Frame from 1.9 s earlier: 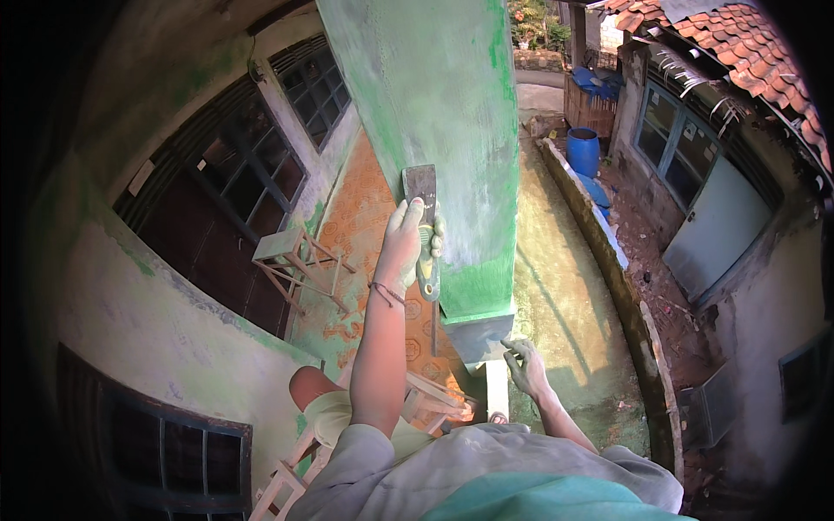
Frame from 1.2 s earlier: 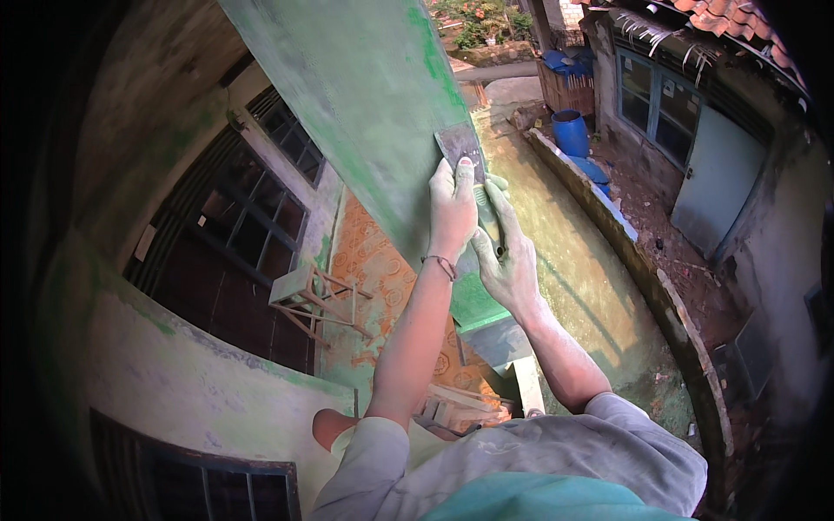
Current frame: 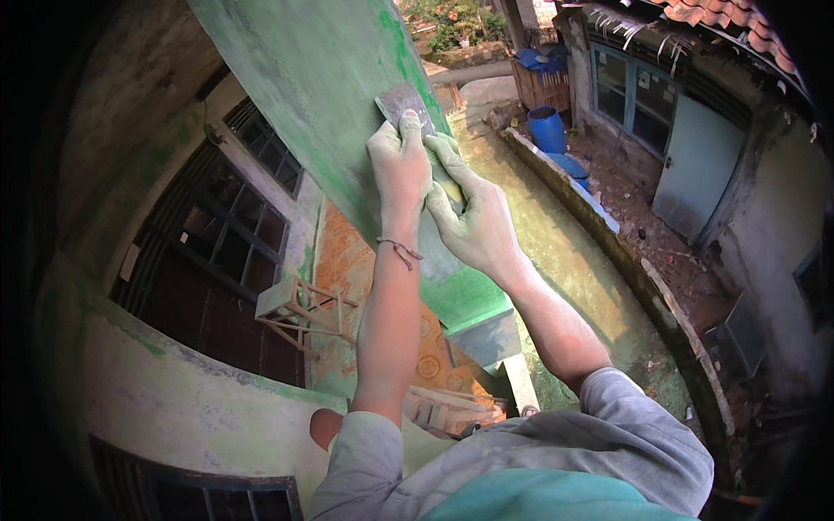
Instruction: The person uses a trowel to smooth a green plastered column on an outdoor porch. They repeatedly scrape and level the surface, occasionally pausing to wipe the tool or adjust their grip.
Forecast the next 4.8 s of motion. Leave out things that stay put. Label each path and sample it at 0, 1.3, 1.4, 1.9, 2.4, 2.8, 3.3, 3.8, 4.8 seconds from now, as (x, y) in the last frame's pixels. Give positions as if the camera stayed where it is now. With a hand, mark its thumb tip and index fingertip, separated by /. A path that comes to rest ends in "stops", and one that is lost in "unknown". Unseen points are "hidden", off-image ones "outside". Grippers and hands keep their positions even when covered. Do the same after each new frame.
putty knife with green and yellow handle: (427, 150) (418, 128) (424, 147) (410, 124) (419, 175) (409, 180) (428, 181) (426, 163) (449, 172)
left hand: (405, 104)/(425, 118) (398, 88)/(417, 103) (399, 100)/(416, 113) (391, 84)/(414, 102) (398, 126)/(419, 136) (390, 116)/(406, 128) (346, 173)/(306, 161) (360, 174)/(318, 166) (362, 176)/(321, 167)
right hand: (433, 186)/(436, 135) (422, 165)/(421, 117) (430, 183)/(430, 135) (415, 162)/(415, 115) (442, 198)/(429, 148) (407, 160)/(401, 132) (416, 161)/(421, 125) (425, 140)/(422, 104) (440, 148)/(441, 110)

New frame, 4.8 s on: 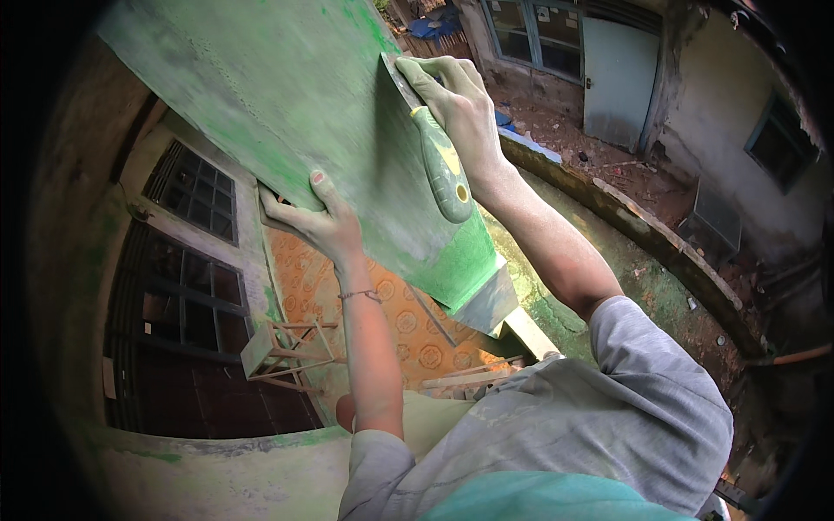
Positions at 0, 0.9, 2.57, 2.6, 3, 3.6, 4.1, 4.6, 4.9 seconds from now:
putty knife with green and yellow handle: (425, 126) (410, 89) (396, 35) (390, 21) (403, 24) outside hidden hidden hidden
left hand: (317, 168)/(263, 177) (320, 169)/(264, 178) (324, 174)/(271, 181) (323, 174)/(270, 182) (324, 171)/(272, 176) (325, 173)/(272, 179) (327, 178)/(274, 176) (258, 125)/(269, 111) (276, 110)/(285, 98)
right hand: (407, 103)/(398, 59) (398, 67)/(381, 27) (374, 7)/outside outside (383, 5)/outside outside unknown

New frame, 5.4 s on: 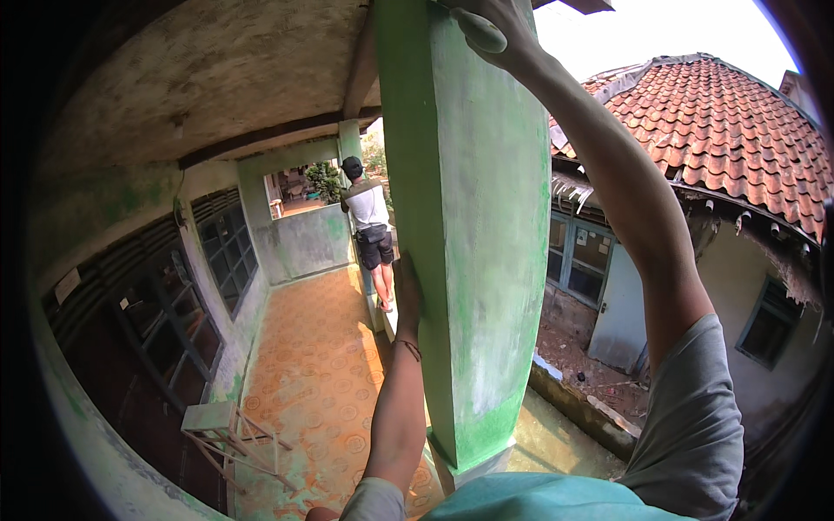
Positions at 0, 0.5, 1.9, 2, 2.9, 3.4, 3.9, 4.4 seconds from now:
putty knife with green and yellow handle: (468, 21) hidden (472, 17) (484, 4) hidden hidden hidden hidden
left hand: (404, 256)/(403, 251) (411, 256)/(412, 251) (405, 258)/(408, 257) (415, 256)/(418, 254) (412, 257)/(416, 258) (413, 258)/(419, 260) (419, 260)/(426, 262) (421, 262)/(428, 265)
right hand: (457, 17)/(438, 8) outside (464, 18)/(449, 21) outside/(447, 1) outside outside outside outside

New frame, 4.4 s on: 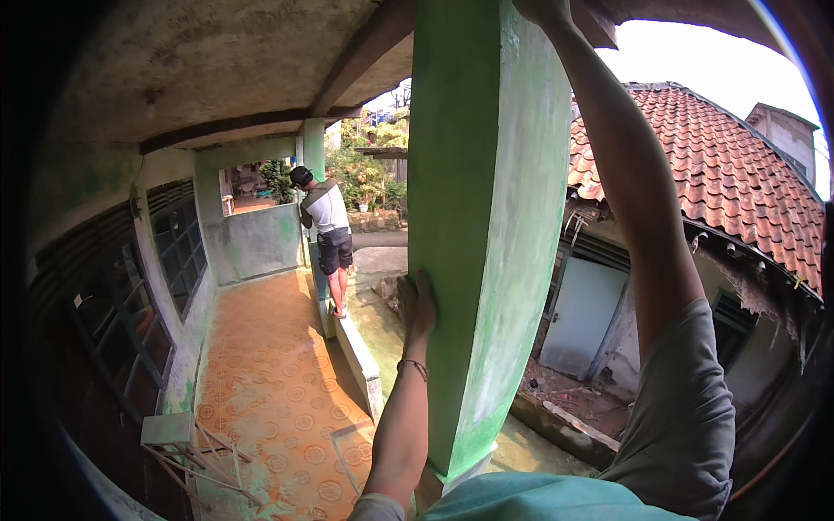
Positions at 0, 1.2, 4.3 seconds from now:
left hand: (415, 274)/(418, 277) (417, 275)/(420, 278) (311, 513)/(305, 518)

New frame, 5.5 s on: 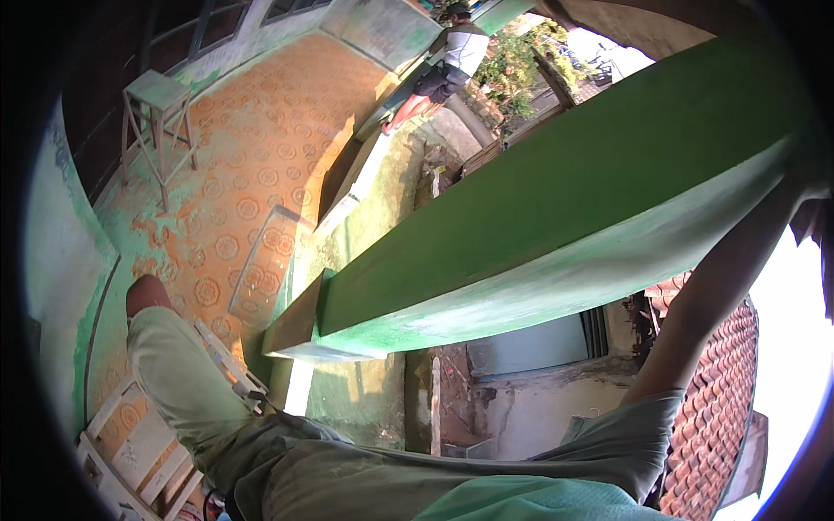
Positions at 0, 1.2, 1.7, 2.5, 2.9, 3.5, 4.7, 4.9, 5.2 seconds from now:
left hand: (164, 235)/(160, 230) (265, 288)/(261, 275) (258, 285)/(255, 273) (246, 278)/(243, 268) (254, 278)/(253, 266) stops

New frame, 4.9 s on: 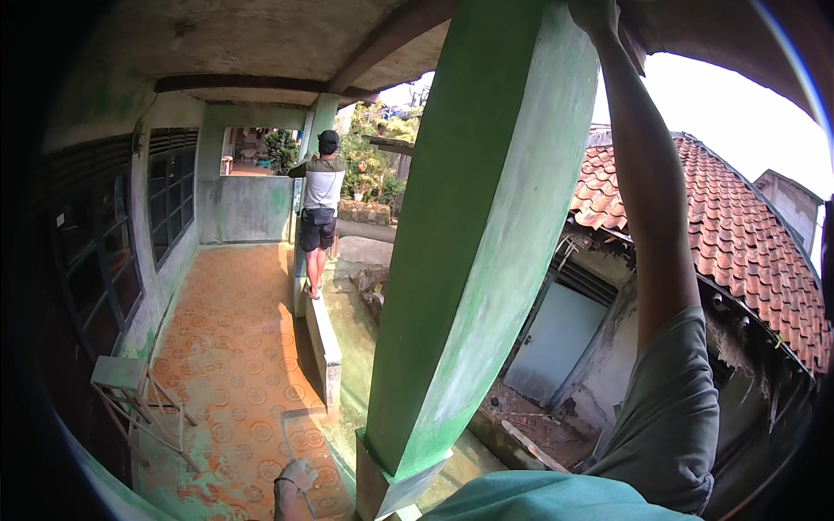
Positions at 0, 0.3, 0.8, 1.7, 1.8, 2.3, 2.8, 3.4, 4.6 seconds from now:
putty knife with green and yellow handle: (624, 0) (626, 5) (629, 15) (609, 13) (609, 3) (600, 20) (608, 4) (617, 12) (617, 42)
right hand: outside outside (571, 3)/(563, 1) (561, 7)/(555, 2) outside (550, 15)/(545, 8) (562, 8)/(560, 0) (571, 12)/(571, 7) (560, 33)/(556, 23)

